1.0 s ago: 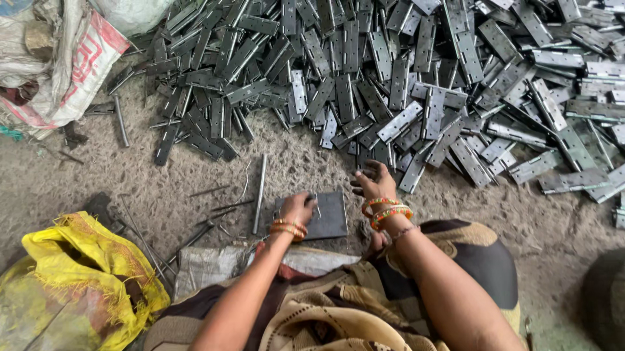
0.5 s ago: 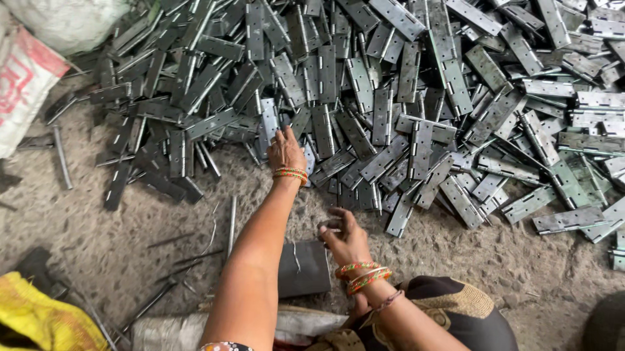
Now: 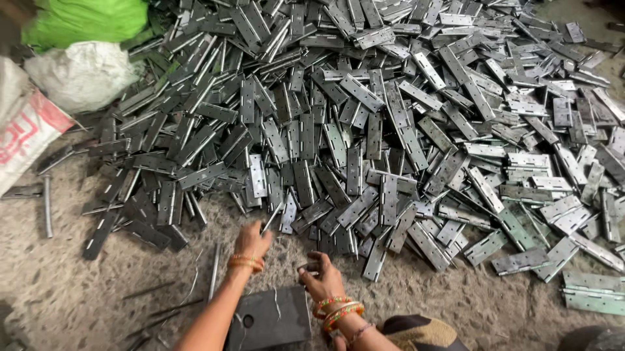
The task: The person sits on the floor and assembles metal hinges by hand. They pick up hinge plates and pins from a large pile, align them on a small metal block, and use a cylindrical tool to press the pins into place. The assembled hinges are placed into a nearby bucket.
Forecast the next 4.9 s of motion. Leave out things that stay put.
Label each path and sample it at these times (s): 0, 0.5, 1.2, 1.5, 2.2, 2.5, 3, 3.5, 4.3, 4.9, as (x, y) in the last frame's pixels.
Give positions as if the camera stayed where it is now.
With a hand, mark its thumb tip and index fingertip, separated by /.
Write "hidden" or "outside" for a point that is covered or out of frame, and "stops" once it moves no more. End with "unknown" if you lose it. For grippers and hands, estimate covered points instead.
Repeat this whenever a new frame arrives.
steel butt hinge: (272, 216) (182, 259) (294, 293) (290, 288) (287, 300) stops
steel butt hinge: (274, 187) (274, 187) (274, 187) (274, 187) (274, 187) (274, 187) (274, 187) (278, 200) (176, 284) (288, 299)
left hand: (270, 229)/(262, 223) (209, 282)/(197, 271) (299, 313)/(284, 310) (279, 301)/(282, 293) (272, 313)/(262, 301) (279, 282)/(274, 272) (291, 189)/(276, 181) (271, 222)/(260, 213) (205, 287)/(188, 280) (292, 316)/(278, 314)
right hand: (300, 268)/(309, 252) (295, 288)/(303, 272) (286, 289)/(302, 275) (292, 289)/(295, 276) (294, 304)/(305, 274) (304, 275)/(309, 257) (303, 263)/(308, 243) (306, 265)/(309, 247) (307, 275)/(312, 260) (287, 289)/(298, 277)

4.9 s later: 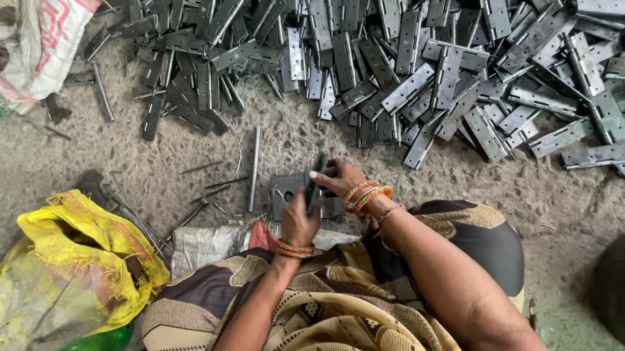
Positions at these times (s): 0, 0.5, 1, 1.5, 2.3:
steel butt hinge: (315, 183) (317, 185) (295, 188) (308, 176) hidden
left hand: (320, 202)/(307, 199) (309, 199)/(315, 193) (300, 206)/(293, 206) (317, 186)/(312, 182) (352, 66)/(327, 54)
right hand: (316, 177)/(329, 169) (328, 182)/(325, 164) (331, 178)/(333, 159) (324, 166)/(323, 147) (348, 131)/(355, 102)

